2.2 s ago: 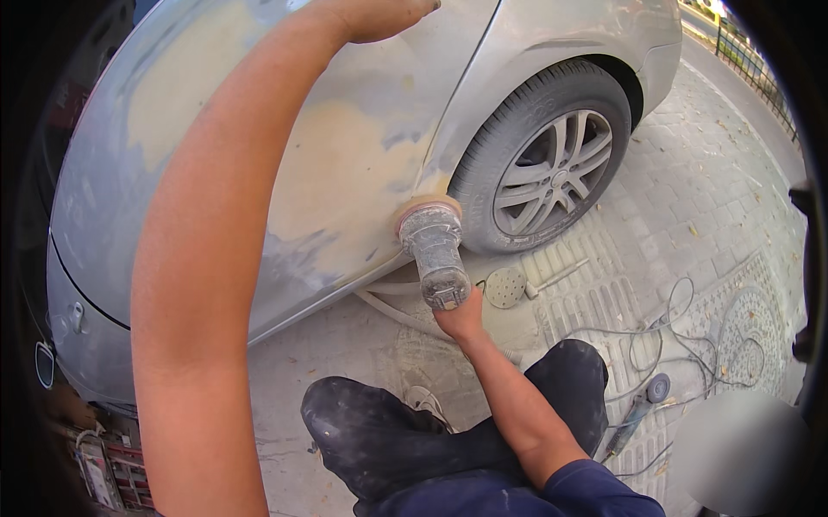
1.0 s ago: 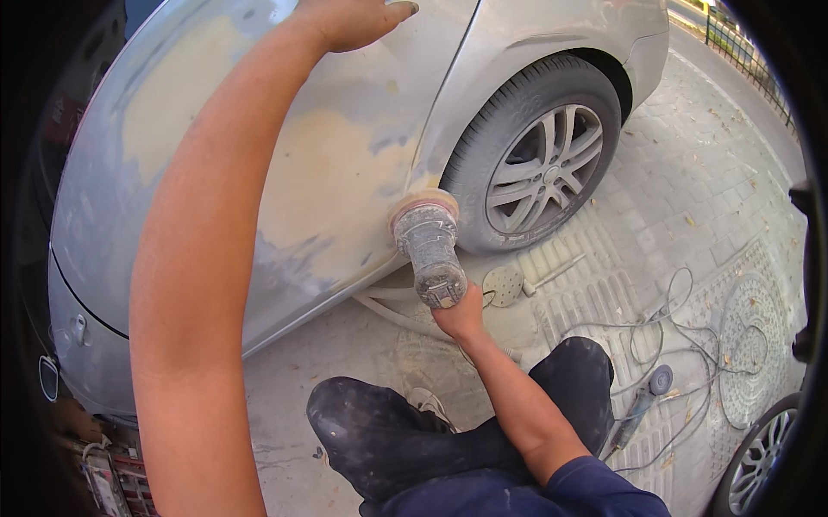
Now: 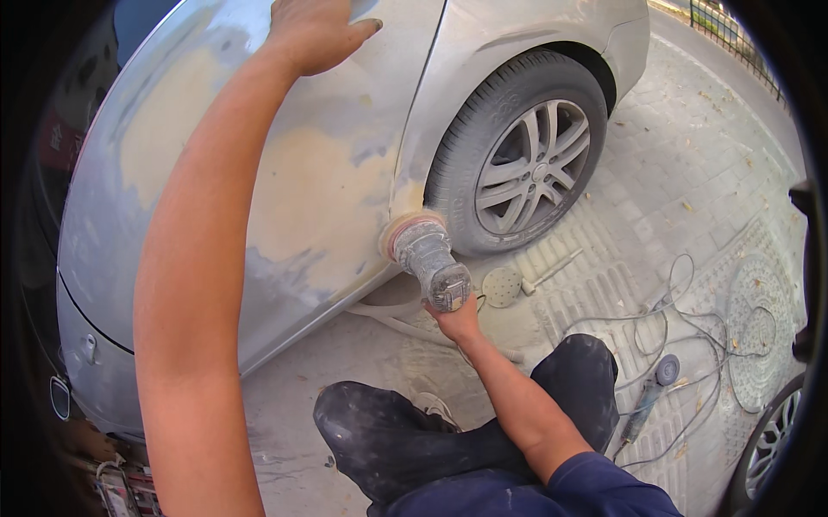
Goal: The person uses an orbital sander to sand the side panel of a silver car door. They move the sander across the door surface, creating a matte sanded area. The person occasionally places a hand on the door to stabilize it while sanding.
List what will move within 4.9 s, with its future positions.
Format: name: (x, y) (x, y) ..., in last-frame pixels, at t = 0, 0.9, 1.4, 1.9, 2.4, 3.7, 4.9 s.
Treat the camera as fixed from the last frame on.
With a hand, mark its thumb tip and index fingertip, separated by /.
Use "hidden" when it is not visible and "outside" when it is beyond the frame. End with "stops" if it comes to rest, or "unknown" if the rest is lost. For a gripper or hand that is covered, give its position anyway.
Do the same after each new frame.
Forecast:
dusty gray orbital sander: (428, 258) (421, 251) (427, 249) (427, 246) (438, 242) (425, 259) (435, 248)

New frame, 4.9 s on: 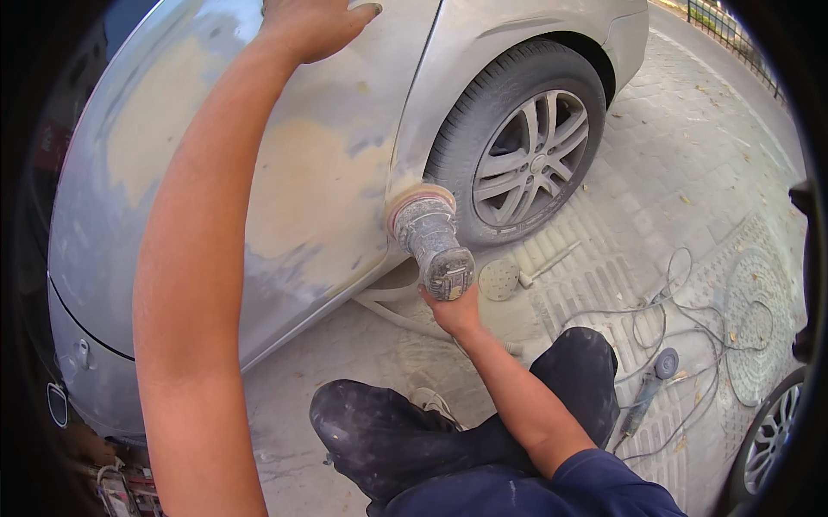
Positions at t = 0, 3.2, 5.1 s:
dusty gray orbital sander: (432, 242) (449, 304) (399, 320)
silver car door with filler patches: (264, 178) (242, 246) hidden
left hand: (368, 6)/outside outside unknown
right hand: (422, 285)/(432, 268) (452, 346)/(448, 341) (371, 355)/(375, 347)

